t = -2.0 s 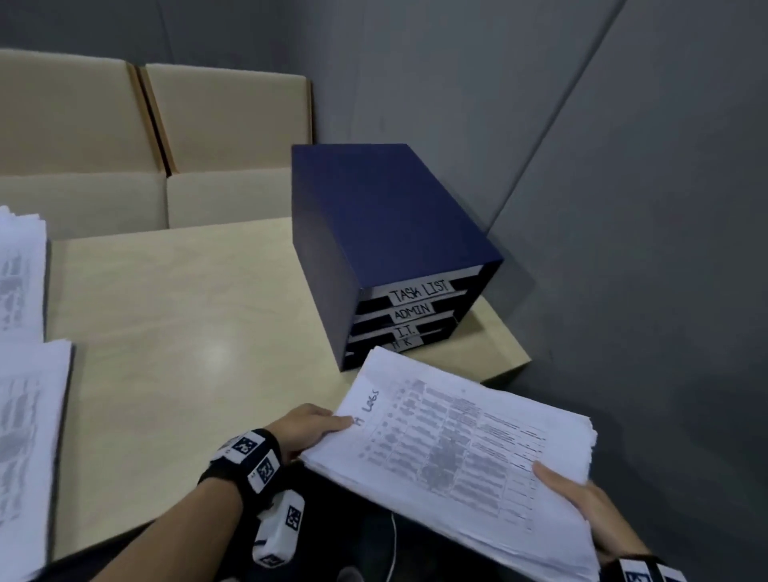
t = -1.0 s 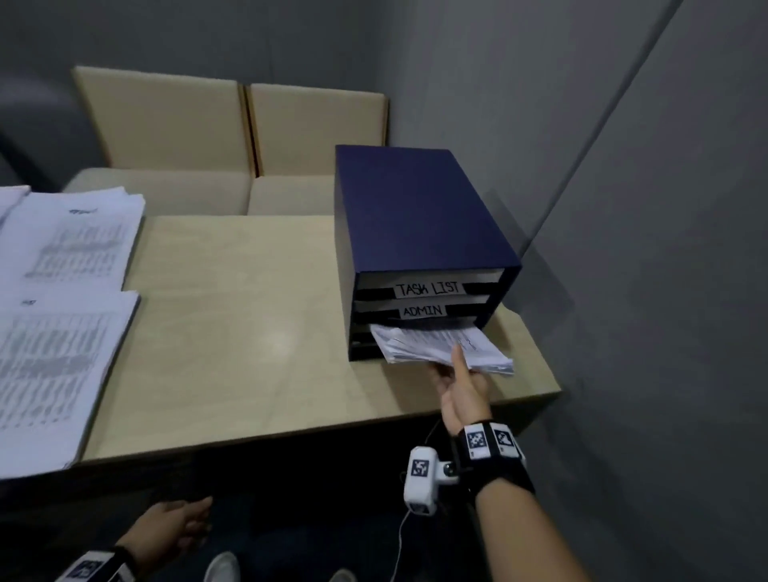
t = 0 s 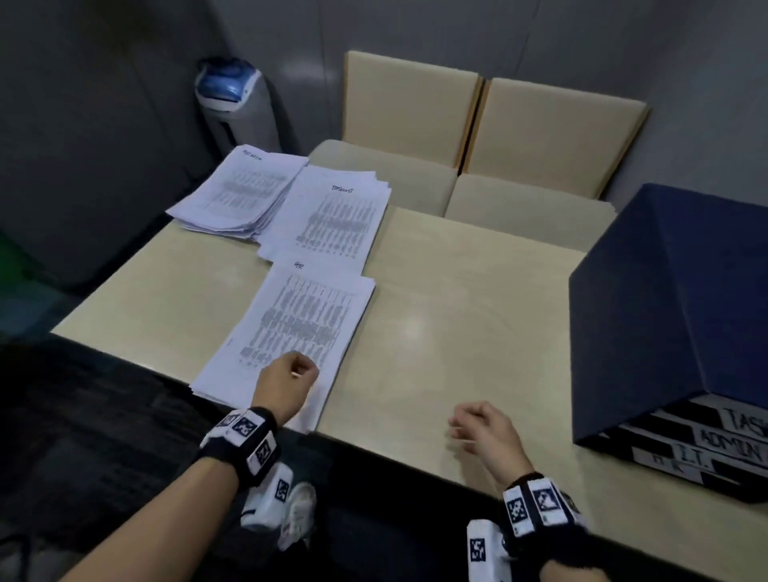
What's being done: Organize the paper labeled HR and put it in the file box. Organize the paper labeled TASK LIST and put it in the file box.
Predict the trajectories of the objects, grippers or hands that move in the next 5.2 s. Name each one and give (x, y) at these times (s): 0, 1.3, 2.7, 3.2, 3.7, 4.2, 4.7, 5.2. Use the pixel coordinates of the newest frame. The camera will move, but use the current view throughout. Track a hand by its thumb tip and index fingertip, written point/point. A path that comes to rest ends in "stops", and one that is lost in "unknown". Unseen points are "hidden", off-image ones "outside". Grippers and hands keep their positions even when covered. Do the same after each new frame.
paper stack labeled HR: (294, 332) (362, 260) outside (702, 533) hidden hidden hidden hidden
left hand: (315, 370)/(311, 373) (327, 252)/(323, 230) (526, 491)/(519, 510) (424, 534)/(402, 541) (362, 549)/(346, 553) (342, 338)/(341, 347) (278, 220)/(272, 216) (295, 214)/(283, 207)
right hand: (458, 413)/(458, 414) (382, 291)/(405, 273) outside outside (661, 468)/(656, 454) (461, 400)/(454, 394) (363, 244)/(368, 246) (345, 202)/(357, 219)

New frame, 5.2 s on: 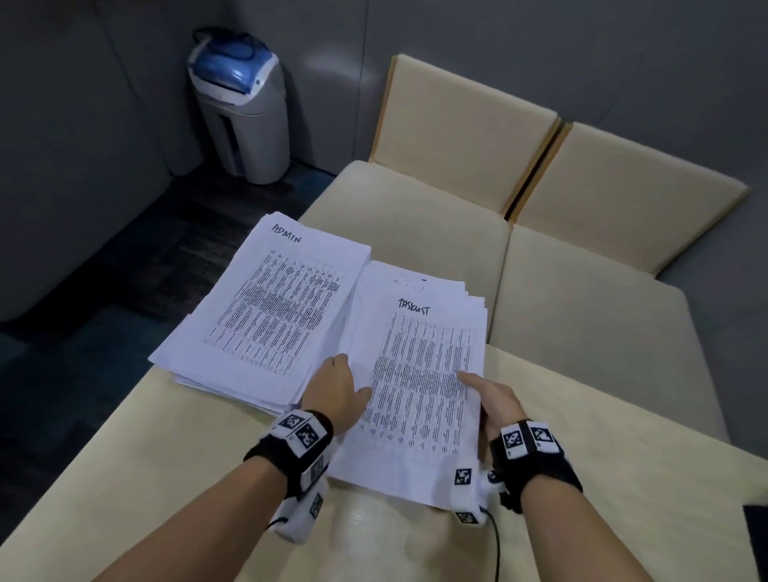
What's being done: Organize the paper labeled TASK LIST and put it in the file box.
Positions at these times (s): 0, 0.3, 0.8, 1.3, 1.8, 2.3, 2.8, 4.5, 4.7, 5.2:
paper stack labeled TASK LIST: (414, 383) (415, 391) (533, 400) (519, 491) (513, 471) (514, 455) (556, 402) hidden hidden hidden
left hand: (368, 381)/(344, 355) (366, 386)/(351, 370) (465, 426)/(441, 382) (509, 487)/(452, 403) (477, 453)/(456, 391) (465, 431)/(447, 415) (515, 431)/(501, 396) unknown
right hand: (449, 373)/(454, 382) (454, 392)/(453, 374) (571, 479)/(575, 445) (574, 547)/(589, 497) (633, 526)/(689, 476) (615, 500)/(727, 446) outside unknown

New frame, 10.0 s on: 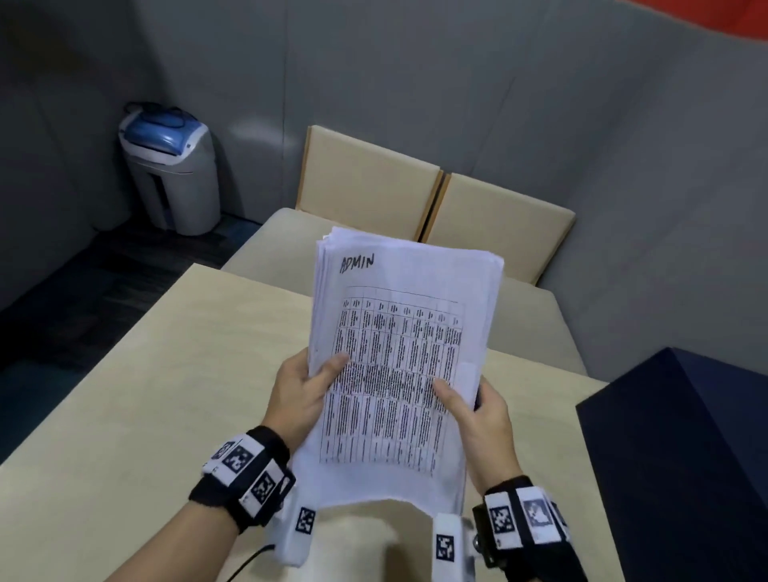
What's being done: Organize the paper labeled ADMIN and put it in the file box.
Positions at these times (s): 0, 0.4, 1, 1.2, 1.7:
paper stack labeled ADMIN: (394, 377) (445, 413) outside outside outside
left hand: (343, 353)/(347, 355) (389, 392)/(380, 379) (526, 486)/(520, 469) outside/(580, 576) outside
right hand: (438, 385)/(441, 370) (498, 563)/(509, 504) outside outside outside

